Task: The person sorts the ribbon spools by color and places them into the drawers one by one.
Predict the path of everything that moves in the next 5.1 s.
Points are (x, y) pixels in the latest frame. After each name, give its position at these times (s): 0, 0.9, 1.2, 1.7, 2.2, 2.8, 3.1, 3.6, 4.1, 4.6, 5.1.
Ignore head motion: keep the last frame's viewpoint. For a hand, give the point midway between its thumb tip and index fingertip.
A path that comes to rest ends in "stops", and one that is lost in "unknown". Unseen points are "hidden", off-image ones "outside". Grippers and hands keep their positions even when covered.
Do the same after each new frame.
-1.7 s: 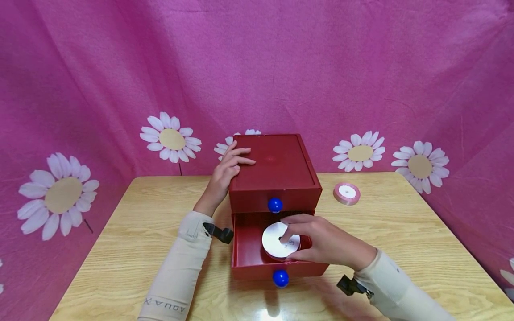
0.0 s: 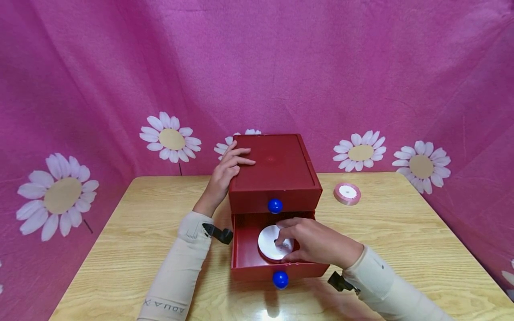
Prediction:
right hand: (282, 250) (281, 248) (281, 247) (286, 246) (297, 252) (300, 263) (298, 272) (297, 287) (289, 292) (283, 297) (280, 293)

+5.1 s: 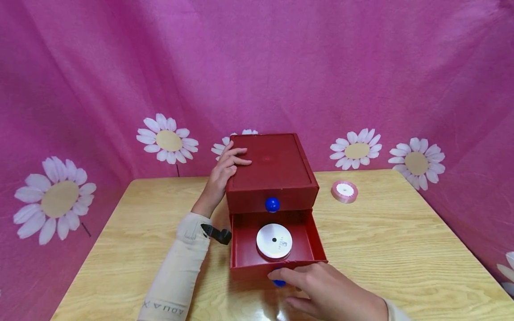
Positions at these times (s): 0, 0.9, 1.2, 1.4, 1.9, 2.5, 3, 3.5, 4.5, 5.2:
red drawer with blue knob: (279, 269) (279, 268) (279, 267) (279, 265) (278, 260) (278, 253) (277, 247) (275, 244) (273, 229) (272, 222)
right hand: (279, 290) (276, 284) (276, 280) (276, 279) (276, 271) (278, 262) (276, 255) (273, 251) (271, 233) (271, 227)

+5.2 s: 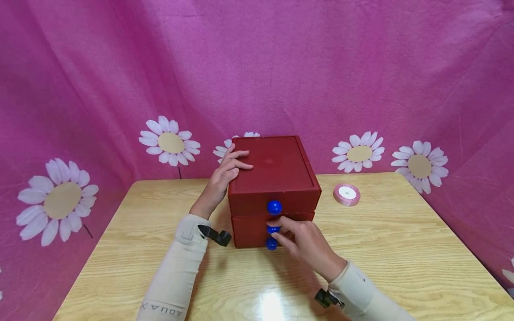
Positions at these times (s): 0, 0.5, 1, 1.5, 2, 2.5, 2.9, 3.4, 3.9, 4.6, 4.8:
red drawer with blue knob: (271, 242) (271, 242) (271, 242) (271, 242) (271, 241) (271, 245) (272, 249) (273, 256) (274, 263) (275, 270) (276, 272)
right hand: (273, 230) (276, 230) (282, 238) (274, 242) (272, 242) (272, 246) (273, 253) (273, 260) (274, 266) (276, 273) (276, 276)

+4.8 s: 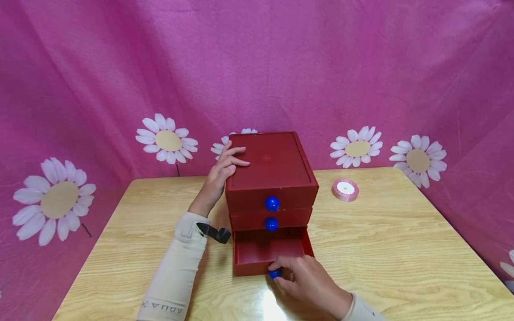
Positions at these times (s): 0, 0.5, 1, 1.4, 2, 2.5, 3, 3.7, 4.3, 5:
red drawer with blue knob: (274, 268) (276, 278) stops
right hand: (274, 272) (275, 283) (275, 288) (280, 282) (305, 253) (324, 224) (331, 202) (340, 188) stops

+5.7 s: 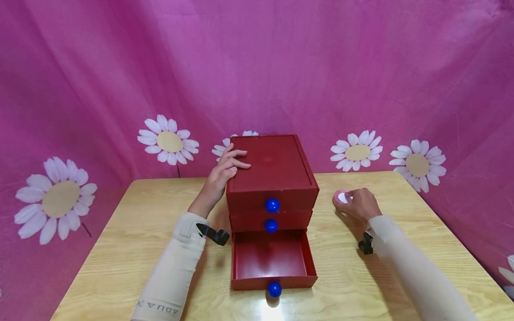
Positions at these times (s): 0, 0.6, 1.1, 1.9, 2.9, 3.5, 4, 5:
pink ribbon spool: (345, 199) (349, 203) (343, 208) (333, 230) (299, 248) (281, 251) (273, 254) (271, 257)
right hand: (340, 197) (344, 201) (341, 207) (331, 230) (300, 251) (282, 251) (273, 253) (272, 256)

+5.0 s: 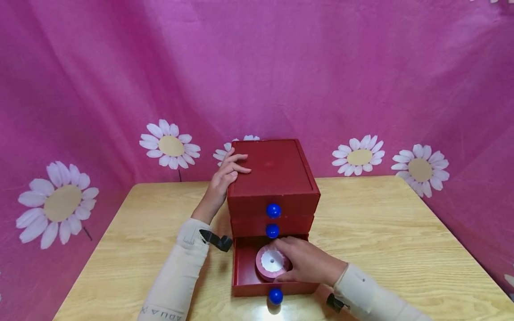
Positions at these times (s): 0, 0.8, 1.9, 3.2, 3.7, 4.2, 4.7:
right hand: (273, 261) (273, 259) (284, 283) (275, 301) (274, 297) (273, 293) (273, 286)

